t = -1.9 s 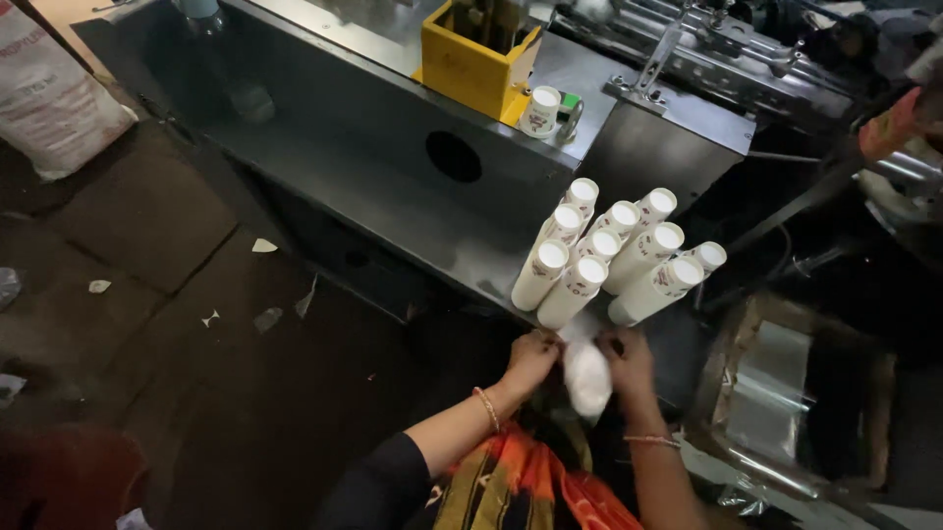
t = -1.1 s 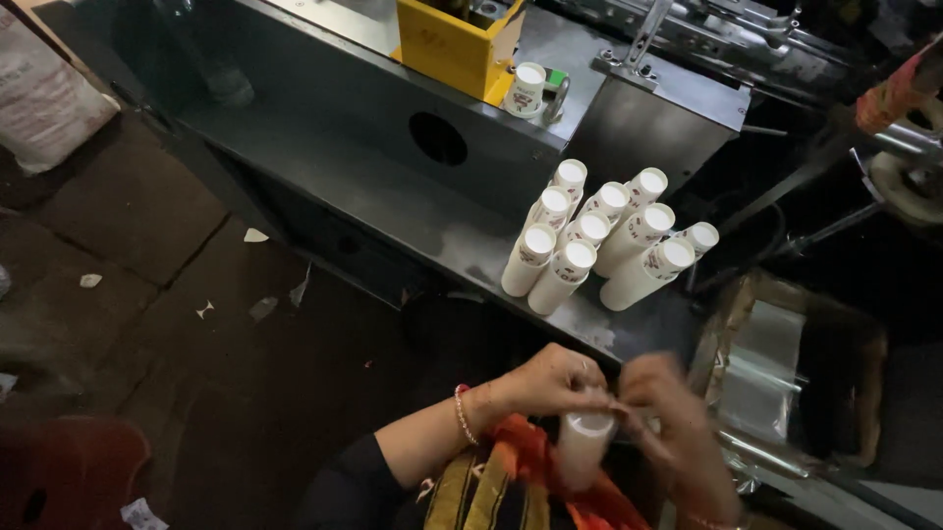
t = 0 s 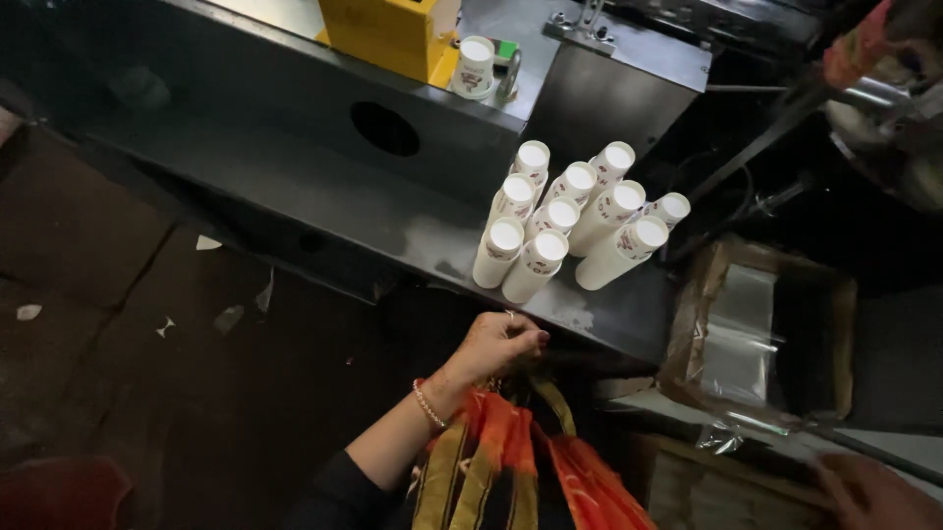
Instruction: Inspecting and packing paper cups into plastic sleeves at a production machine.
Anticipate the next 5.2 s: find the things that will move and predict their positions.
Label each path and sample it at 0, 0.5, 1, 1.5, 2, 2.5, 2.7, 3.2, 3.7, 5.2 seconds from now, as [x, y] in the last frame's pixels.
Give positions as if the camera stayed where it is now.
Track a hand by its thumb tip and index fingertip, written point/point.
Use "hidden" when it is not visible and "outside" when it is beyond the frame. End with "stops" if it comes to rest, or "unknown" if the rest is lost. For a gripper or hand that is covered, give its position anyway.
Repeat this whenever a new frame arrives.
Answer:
stack of white paper cups: [619, 255] [604, 257] [565, 278] [565, 278] [565, 278] [565, 278] [565, 278] [565, 278] [548, 369] hidden
clear plastic sleeve: hidden hidden [551, 354] [568, 374] [600, 370] [588, 397] [585, 383] [624, 274] [551, 361] hidden
left hand: [539, 334]/[543, 339] [534, 344]/[533, 349] [546, 323]/[552, 329] [554, 337]/[557, 327] [569, 345]/[580, 331] [574, 362]/[564, 370] [581, 399]/[574, 387] [553, 276]/[564, 275] [539, 314]/[538, 309] [570, 325]/[573, 326]
right hand: [808, 468]/[817, 462] [624, 249]/[648, 228] [567, 364]/[570, 338] [593, 374]/[595, 382] [594, 346]/[584, 338] [591, 357]/[590, 360] [572, 338]/[578, 341] [619, 238]/[615, 239] [581, 297]/[578, 293] [723, 323]/[723, 306]

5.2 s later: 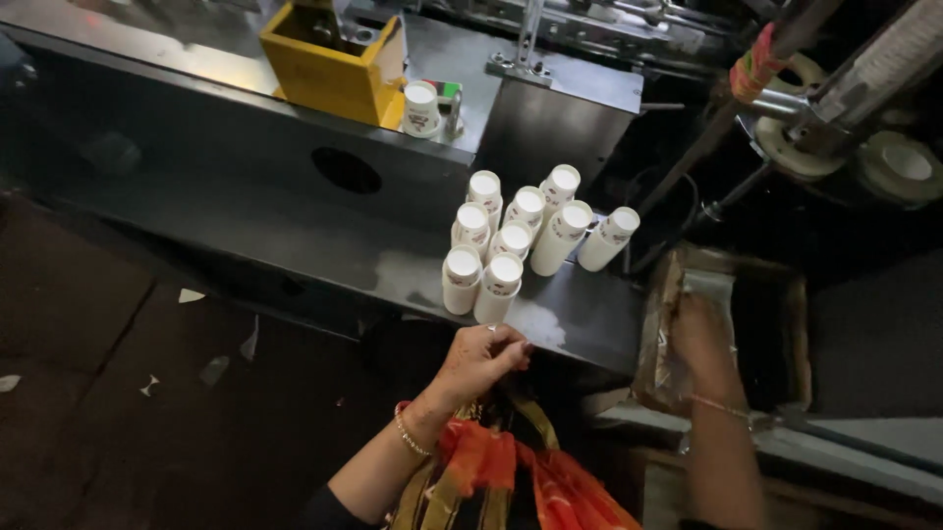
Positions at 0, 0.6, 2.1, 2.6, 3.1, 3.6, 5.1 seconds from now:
stack of white paper cups: [560, 237] [560, 237] [560, 237] [560, 237] [560, 237] [523, 350] hidden
clear plastic sleeve: hidden [607, 352] [532, 393] [542, 398] [547, 295] [532, 344] hidden
left hand: [527, 345]/[530, 346] [554, 344]/[552, 325] [517, 362]/[526, 345] [527, 393]/[520, 391] [499, 299]/[508, 295] [488, 335]/[491, 334] [530, 358]/[533, 359]
right hand: [682, 324]/[680, 307] [638, 343]/[634, 341] [540, 375]/[535, 372] [534, 367]/[536, 370] [550, 265]/[550, 269] [532, 314]/[529, 308] [721, 355]/[721, 352]

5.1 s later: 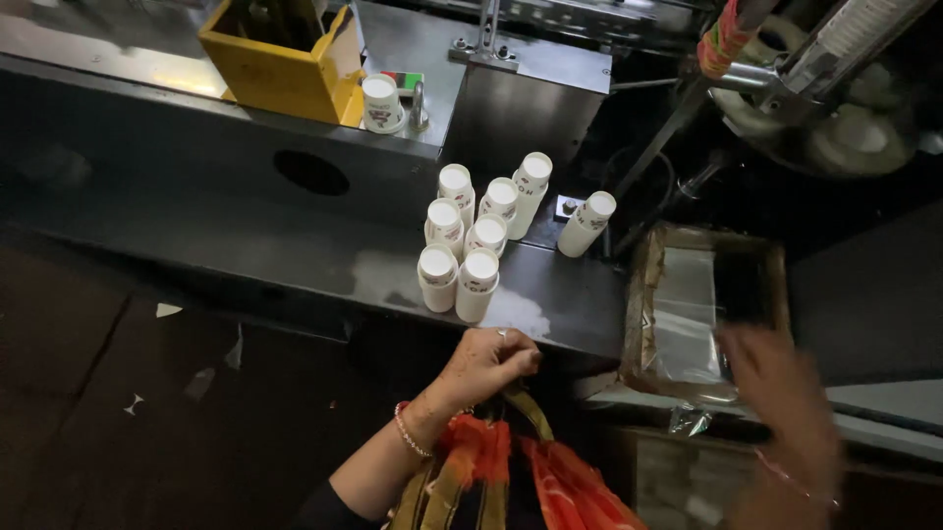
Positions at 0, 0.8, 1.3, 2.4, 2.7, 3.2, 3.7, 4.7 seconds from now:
stack of white paper cups: [528, 191] [528, 191] [528, 191] [528, 191] [528, 191] [528, 191] [526, 300] [520, 417]
clear plastic sleeve: hidden [609, 351] [524, 380] [540, 384] [552, 384] [556, 381] [566, 285] [529, 401]
left hand: [531, 354]/[534, 355] [549, 340]/[548, 323] [499, 347]/[500, 357] [510, 361]/[526, 335] [510, 357]/[520, 361] [523, 375]/[525, 368] [493, 304]/[494, 300] [546, 388]/[548, 343]
right hand: [724, 339]/[723, 336] [626, 357]/[623, 350] [554, 217]/[560, 204] [533, 373]/[526, 348] [556, 349]/[548, 361] [536, 333]/[538, 340] [539, 268]/[530, 257] [570, 329]/[572, 327]

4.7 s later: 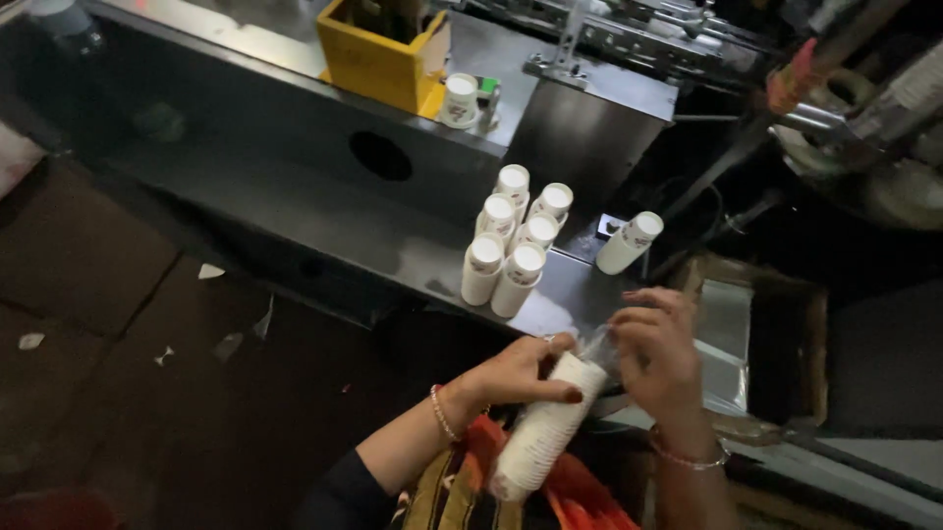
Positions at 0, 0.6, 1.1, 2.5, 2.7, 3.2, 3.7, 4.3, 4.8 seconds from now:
stack of white paper cups: [545, 423] [752, 529] hidden hidden hidden hidden hidden hidden hidden
stack of white paper cups: [548, 206] [548, 206] [548, 206] [548, 206] [548, 206] [539, 211] [533, 298] stops
clear plastic sleeve: [554, 409] [752, 529] hidden hidden hidden hidden hidden hidden hidden
clear plastic sleeve: hidden hidden hidden [586, 370] [564, 386] [544, 380] [555, 387] [562, 401] [557, 406]
left hand: [578, 396]/[583, 355] [559, 354]/[564, 356] [551, 368]/[556, 371] [504, 323]/[512, 324] [548, 348]/[553, 347] [536, 362]/[540, 359] [538, 387]/[549, 383] [532, 352]/[552, 330] [553, 388]/[546, 387]
right hand: [612, 341]/[615, 339] [745, 455]/[753, 464] [696, 329]/[697, 320] [608, 359]/[614, 359] [588, 380]/[592, 380] [561, 219]/[564, 202] [569, 306]/[574, 282] [559, 373]/[559, 370] [557, 372]/[559, 370]

